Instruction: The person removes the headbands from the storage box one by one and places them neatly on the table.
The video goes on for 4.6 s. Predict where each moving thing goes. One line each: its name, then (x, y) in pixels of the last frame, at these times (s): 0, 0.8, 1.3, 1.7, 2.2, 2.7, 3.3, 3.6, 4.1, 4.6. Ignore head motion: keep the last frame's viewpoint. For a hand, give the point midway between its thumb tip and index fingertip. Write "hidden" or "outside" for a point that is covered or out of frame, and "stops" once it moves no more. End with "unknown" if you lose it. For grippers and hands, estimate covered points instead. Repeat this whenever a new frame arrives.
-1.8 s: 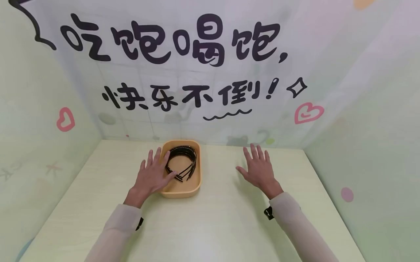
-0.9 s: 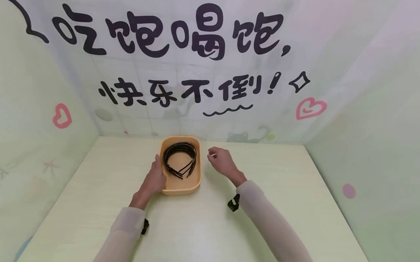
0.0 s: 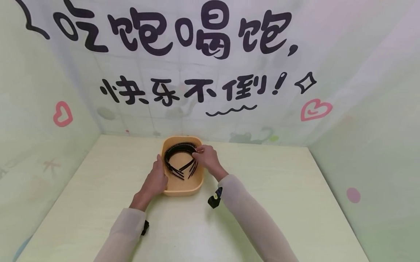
dark toothed headband: (180, 156) (180, 151) (192, 144) (213, 146) (223, 154) (223, 160) stops
right hand: (189, 152) (189, 154) (202, 150) (221, 151) (231, 158) (230, 162) (230, 163) (230, 160) (209, 152) (186, 154)

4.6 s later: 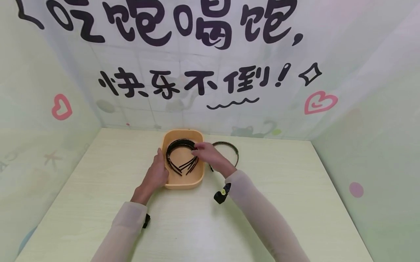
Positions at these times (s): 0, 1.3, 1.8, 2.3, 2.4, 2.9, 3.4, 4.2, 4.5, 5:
black toothed headband: hidden (180, 153) (182, 147) (200, 145) (205, 145) (226, 146) (242, 150) (253, 155) stops
right hand: (187, 149) (184, 149) (190, 144) (208, 141) (212, 142) (232, 144) (247, 148) (259, 154) stops

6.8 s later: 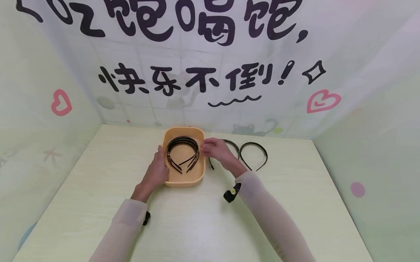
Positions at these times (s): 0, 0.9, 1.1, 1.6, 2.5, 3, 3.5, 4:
black toothed headband: hidden (182, 150) (181, 150) (181, 151) (188, 146) (212, 142) (232, 143) (250, 146)
right hand: (197, 144) (185, 144) (185, 144) (184, 145) (196, 140) (220, 138) (238, 139) (255, 142)

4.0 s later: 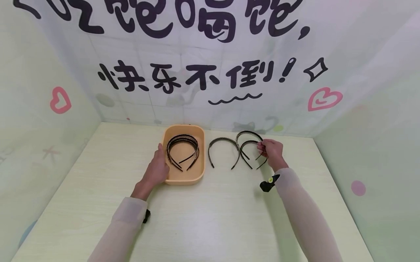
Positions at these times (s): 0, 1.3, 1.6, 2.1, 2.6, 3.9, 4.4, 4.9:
black toothed headband: (250, 144) (282, 153) stops
right hand: (256, 141) (286, 151) (289, 150) (288, 151) (290, 152) (257, 138) (232, 140) (200, 144)

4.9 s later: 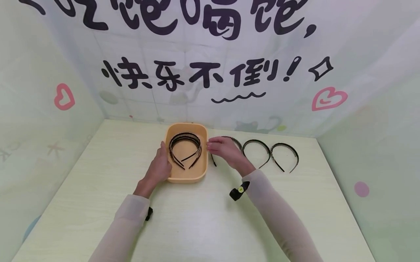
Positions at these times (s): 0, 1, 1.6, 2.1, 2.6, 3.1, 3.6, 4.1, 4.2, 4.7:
black toothed headband: hidden (184, 147) (181, 144) (182, 140) (188, 141) (206, 152) (220, 162) (227, 173) (227, 176) (224, 182)
right hand: (202, 143) (186, 143) (185, 142) (190, 141) (197, 140) (216, 149) (230, 158) (236, 168) (235, 171) (233, 176)

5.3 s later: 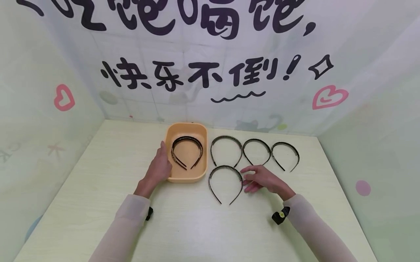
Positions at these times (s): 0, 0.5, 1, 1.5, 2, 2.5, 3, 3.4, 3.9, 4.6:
black toothed headband: (187, 151) (187, 151) (187, 151) (187, 151) (187, 151) (184, 150) (181, 150) (181, 153) (188, 149) (194, 141)
right hand: (236, 175) (235, 165) (208, 151) (189, 147) (183, 150) (183, 145) (183, 142) (183, 146) (192, 142) (200, 136)

